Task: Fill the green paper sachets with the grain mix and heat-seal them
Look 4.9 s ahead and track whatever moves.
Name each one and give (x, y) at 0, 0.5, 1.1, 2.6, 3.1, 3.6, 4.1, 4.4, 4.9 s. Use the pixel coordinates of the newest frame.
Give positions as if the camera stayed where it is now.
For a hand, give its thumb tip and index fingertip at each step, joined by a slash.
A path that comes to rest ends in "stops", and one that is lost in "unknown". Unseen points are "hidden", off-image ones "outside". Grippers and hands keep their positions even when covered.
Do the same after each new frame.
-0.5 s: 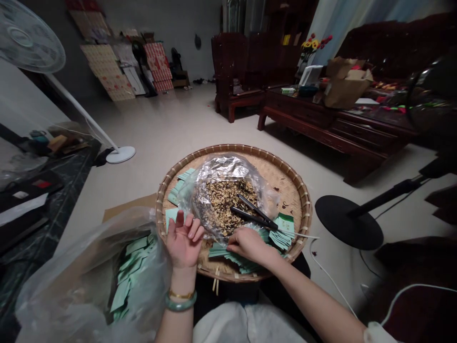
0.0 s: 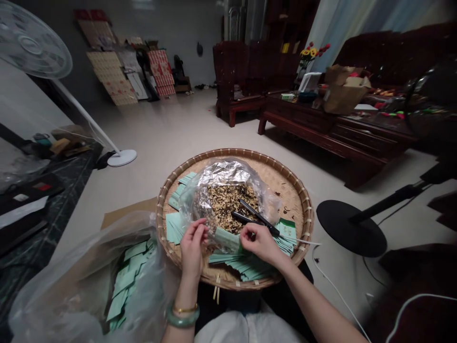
green paper sachet: (228, 239) (232, 239) (231, 244) (230, 242) (236, 234) (229, 225) (223, 225) stops
left hand: (205, 224)/(204, 220) (230, 234)/(233, 229) (229, 238)/(234, 234) (218, 235)/(220, 236) (230, 243)/(232, 222) (229, 230)/(225, 216) (228, 229)/(220, 217) (227, 230)/(219, 218) (227, 229)/(216, 217)
right hand: (242, 239)/(242, 243) (240, 235)/(235, 219) (237, 233)/(231, 221) (230, 244)/(225, 240) (238, 226)/(228, 237) (250, 203)/(241, 213) (249, 193)/(235, 183) (246, 196)/(237, 185) (240, 193)/(234, 188)

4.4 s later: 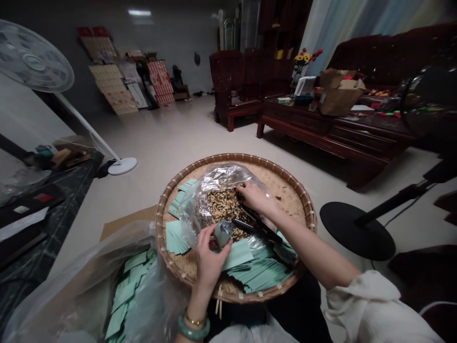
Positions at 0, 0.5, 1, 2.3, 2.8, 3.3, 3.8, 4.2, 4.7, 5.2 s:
green paper sachet: (222, 234) (221, 235) (220, 231) (221, 225) (223, 228) (222, 226) (225, 220) (225, 221) (226, 223) (231, 238)
left hand: (228, 239)/(219, 226) (228, 238)/(217, 225) (227, 234)/(215, 221) (228, 225)/(217, 214) (229, 229)/(218, 217) (228, 227)/(217, 215) (232, 222)/(221, 209) (230, 223)/(220, 209) (232, 224)/(222, 211) (229, 226)/(229, 214)
right hand: (247, 202)/(237, 191) (241, 199)/(234, 194) (231, 203)/(224, 199) (233, 195)/(225, 194) (240, 203)/(228, 194) (239, 199)/(231, 195) (234, 205)/(224, 202) (230, 208)/(224, 210) (229, 201)/(224, 202) (226, 216)/(229, 216)

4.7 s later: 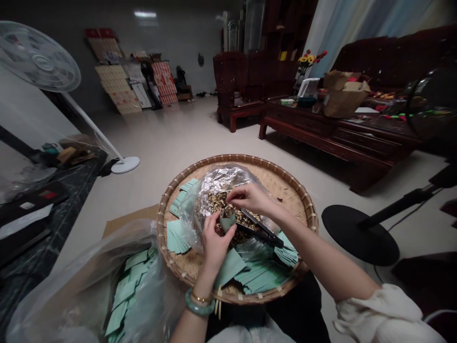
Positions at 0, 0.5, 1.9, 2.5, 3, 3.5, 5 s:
black handheld heat sealer: (261, 232) (261, 232) (261, 232) (261, 232) (252, 225) (258, 213) (246, 221)
green paper sachet: (227, 224) (232, 239) (229, 226) (229, 238) (221, 236) (224, 236) (234, 240)
left hand: (233, 225)/(222, 212) (230, 226)/(230, 215) (228, 231)/(229, 232) (225, 228)/(226, 227) (230, 231)/(228, 227) (235, 234)/(230, 230) (246, 242)/(240, 240)
right hand: (230, 202)/(225, 203) (226, 216)/(230, 217) (234, 216)/(236, 215) (231, 225)/(235, 224) (249, 231)/(246, 212) (257, 220)/(254, 204) (245, 226)/(240, 217)

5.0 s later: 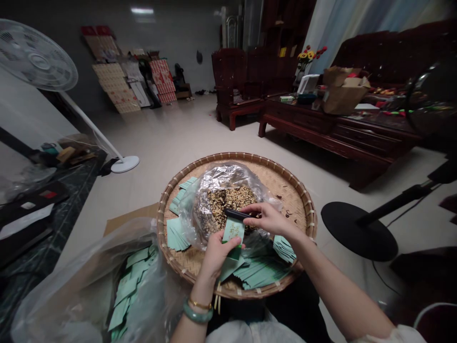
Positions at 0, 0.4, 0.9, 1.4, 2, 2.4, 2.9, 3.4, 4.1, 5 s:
black handheld heat sealer: (244, 217) (245, 217) (243, 216) (243, 220) (250, 220) (250, 211) (255, 203) (252, 193) stops
green paper sachet: (233, 236) (233, 238) (229, 234) (230, 238) (230, 237) (231, 234) (215, 227) (230, 236) hidden hidden
green paper sachet: (231, 267) (231, 267) (231, 267) (231, 267) (231, 267) (231, 267) (231, 267) (231, 267) (226, 250) (229, 246)
left hand: (244, 238)/(239, 236) (233, 228)/(238, 231) (219, 232)/(229, 236) (223, 240)/(229, 245) (226, 239)/(229, 245) (226, 236)/(230, 244) (209, 231)/(214, 239) (222, 236)/(228, 245) (211, 243)/(211, 228) (228, 232)/(230, 237)
right hand: (243, 222)/(238, 213) (243, 222)/(238, 213) (241, 219)/(238, 212) (243, 225)/(240, 216) (244, 223)/(242, 216) (243, 221)/(242, 215) (254, 223)/(254, 207) (229, 209)/(235, 218) (234, 241)/(234, 243) (239, 232)/(233, 215)

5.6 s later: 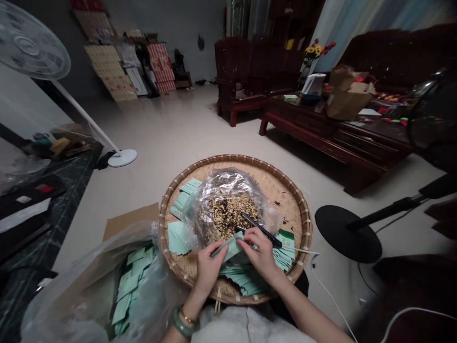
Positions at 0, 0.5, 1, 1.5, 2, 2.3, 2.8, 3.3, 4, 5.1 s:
green paper sachet: (230, 248) (229, 245) (229, 243) (228, 240) (220, 238) (218, 237) (218, 234) (222, 229) (226, 223) (227, 228)
left hand: (226, 247)/(226, 243) (222, 240)/(218, 227) (213, 241)/(208, 226) (225, 244)/(226, 229) (221, 242)/(217, 228) (220, 241)/(215, 227) (219, 240)/(214, 226) (223, 235)/(218, 220) (227, 228)/(222, 213) (229, 232)/(225, 218)
right hand: (242, 240)/(241, 243) (238, 241)/(237, 243) (241, 238)/(231, 248) (236, 227)/(227, 238) (227, 222)/(220, 197) (226, 215)/(218, 204) (224, 207)/(224, 202) (242, 193)/(233, 196) (240, 203)/(225, 202) (236, 219)/(229, 208)

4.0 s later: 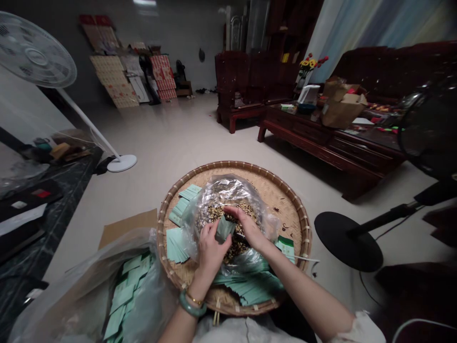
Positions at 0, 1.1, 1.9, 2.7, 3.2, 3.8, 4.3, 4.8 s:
green paper sachet: (225, 230) (226, 235) (223, 238) (221, 235) (222, 234) (220, 237) (223, 232) (231, 239)
left hand: (226, 234)/(221, 219) (228, 239)/(224, 224) (225, 241)/(220, 227) (224, 238)/(218, 224) (224, 238)/(219, 225) (224, 239)/(218, 224) (227, 239)/(227, 230) (227, 240)/(229, 235)
right hand: (239, 209)/(224, 208) (235, 225)/(228, 214) (237, 212)/(231, 212) (230, 218)/(222, 216) (227, 218)/(219, 214) (223, 230)/(222, 225) (225, 222)/(229, 225) (230, 222)/(236, 230)

